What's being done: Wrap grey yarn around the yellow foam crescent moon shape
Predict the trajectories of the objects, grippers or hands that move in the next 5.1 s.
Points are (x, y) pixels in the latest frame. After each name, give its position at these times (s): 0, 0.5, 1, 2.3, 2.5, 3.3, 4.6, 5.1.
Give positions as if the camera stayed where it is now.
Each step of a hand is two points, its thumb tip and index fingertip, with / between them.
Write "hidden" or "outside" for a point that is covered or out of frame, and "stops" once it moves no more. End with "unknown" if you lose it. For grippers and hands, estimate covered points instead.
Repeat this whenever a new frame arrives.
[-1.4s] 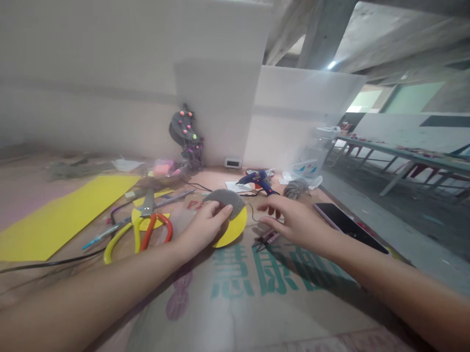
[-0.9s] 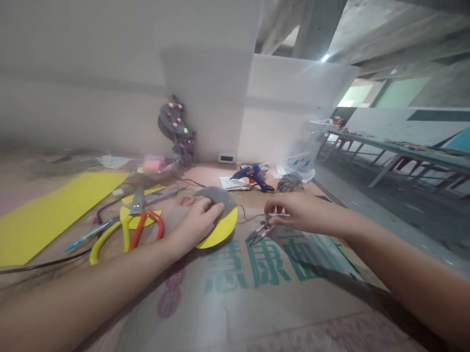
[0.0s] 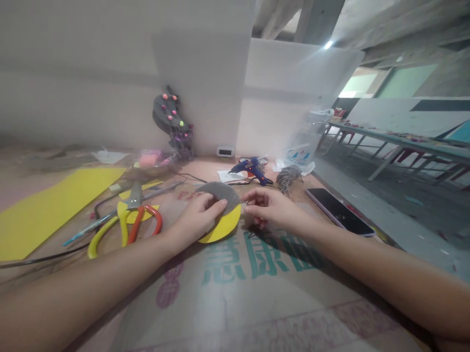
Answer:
left hand: (230, 200)/(220, 213) (233, 206)/(225, 218) (227, 199)/(220, 212) (230, 200)/(226, 210) (229, 198)/(220, 211) (228, 197)/(232, 202) (224, 195)/(221, 214) (222, 194)/(218, 213)
right hand: (242, 209)/(243, 204) (243, 202)/(247, 208) (262, 204)/(255, 206) (259, 194)/(258, 173) (261, 188)/(260, 174) (244, 233)/(240, 194) (242, 228)/(230, 215) (243, 224)/(234, 211)

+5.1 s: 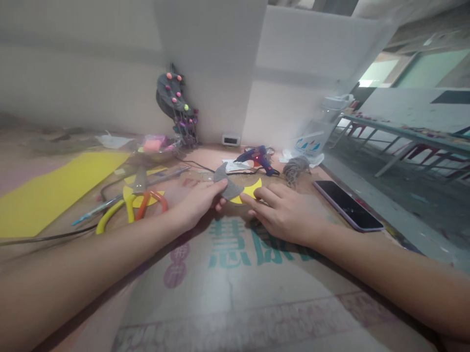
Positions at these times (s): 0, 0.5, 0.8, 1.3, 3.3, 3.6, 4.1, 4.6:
yellow foam crescent wrapped with grey yarn: (237, 192) (239, 194) (239, 193) (238, 193) (241, 195) (232, 183) stops
blue hot glue gun: (257, 155) (257, 155) (257, 155) (257, 155) (259, 151) (285, 152) (276, 189) (273, 196)
left hand: (229, 181)/(224, 200) (230, 180)/(227, 197) (231, 181)/(228, 196) (231, 180)/(229, 197) (235, 183)/(229, 199) (228, 178)/(225, 194) (225, 182)/(223, 191) (227, 182)/(225, 190)
right hand: (251, 212)/(241, 199) (257, 187)/(253, 183) (261, 181)/(269, 186) (265, 177)/(268, 179) (252, 157)/(253, 161) (271, 161)/(271, 171) (266, 199)/(268, 206) (261, 205)/(266, 207)

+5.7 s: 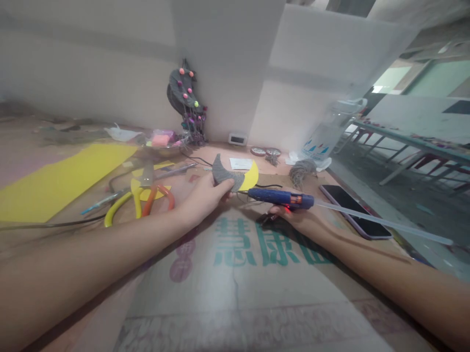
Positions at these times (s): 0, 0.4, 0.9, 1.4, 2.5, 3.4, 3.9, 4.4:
blue hot glue gun: (281, 198) (282, 198) (283, 196) (283, 195) (286, 190) (288, 187) (290, 189) (282, 194)
right hand: (268, 206)/(271, 205) (268, 206)/(270, 203) (270, 203)/(270, 203) (270, 200)/(270, 197) (273, 194)/(279, 203) (275, 191)/(282, 201) (277, 194)/(286, 203) (271, 199)/(274, 205)

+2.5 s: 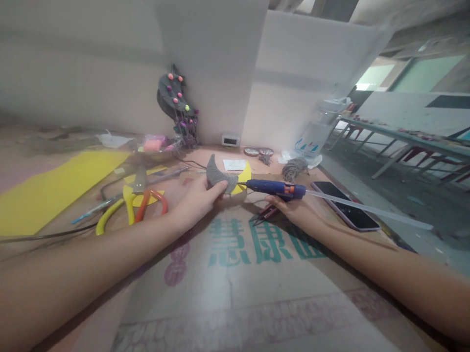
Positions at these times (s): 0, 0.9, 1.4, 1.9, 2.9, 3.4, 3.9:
blue hot glue gun: (276, 189) (278, 185) (280, 187) (273, 192) (274, 188) (275, 186) (295, 170)

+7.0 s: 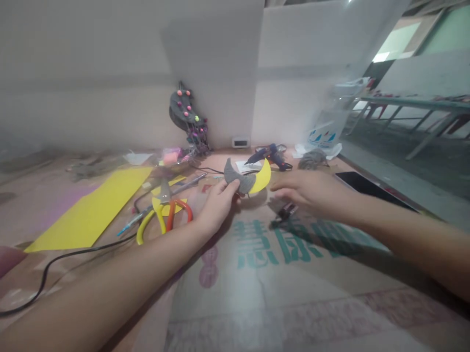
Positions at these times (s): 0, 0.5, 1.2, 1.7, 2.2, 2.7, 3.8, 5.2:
yellow foam crescent wrapped with grey yarn: (249, 182) (252, 187) (254, 190) (252, 184) (257, 189) (260, 197) (265, 196) (260, 205)
left hand: (241, 180)/(242, 191) (244, 185)/(235, 168) (245, 186)/(242, 175) (241, 183)/(244, 184) (255, 202)/(253, 189) (256, 205)/(254, 194) (262, 208)/(255, 199) (256, 190)/(253, 204)
right hand: (272, 197)/(268, 195) (278, 188)/(272, 189) unknown

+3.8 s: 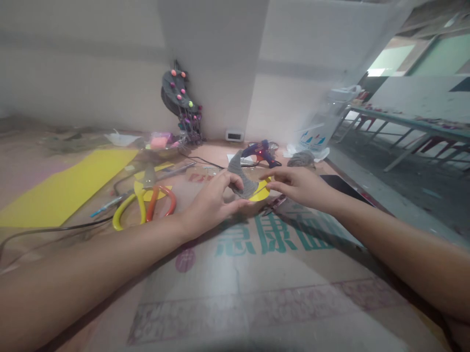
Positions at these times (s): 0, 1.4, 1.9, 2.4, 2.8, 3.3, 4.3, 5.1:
yellow foam crescent wrapped with grey yarn: (251, 189) (245, 197) (246, 197) (245, 192) (249, 188) (249, 186) stops
left hand: (246, 200)/(240, 191) (242, 182)/(238, 196) (243, 182)/(240, 194) (241, 181)/(237, 170) (245, 193)/(245, 183) (245, 193)/(244, 189) (239, 181)/(238, 186) (239, 185)/(241, 186)
right hand: (268, 183)/(261, 180) (259, 189)/(260, 191) (267, 179)/(259, 179) (260, 203)/(256, 202) (264, 191)/(263, 194) (264, 193)/(263, 197) (274, 170)/(273, 174) (277, 229)/(272, 231)

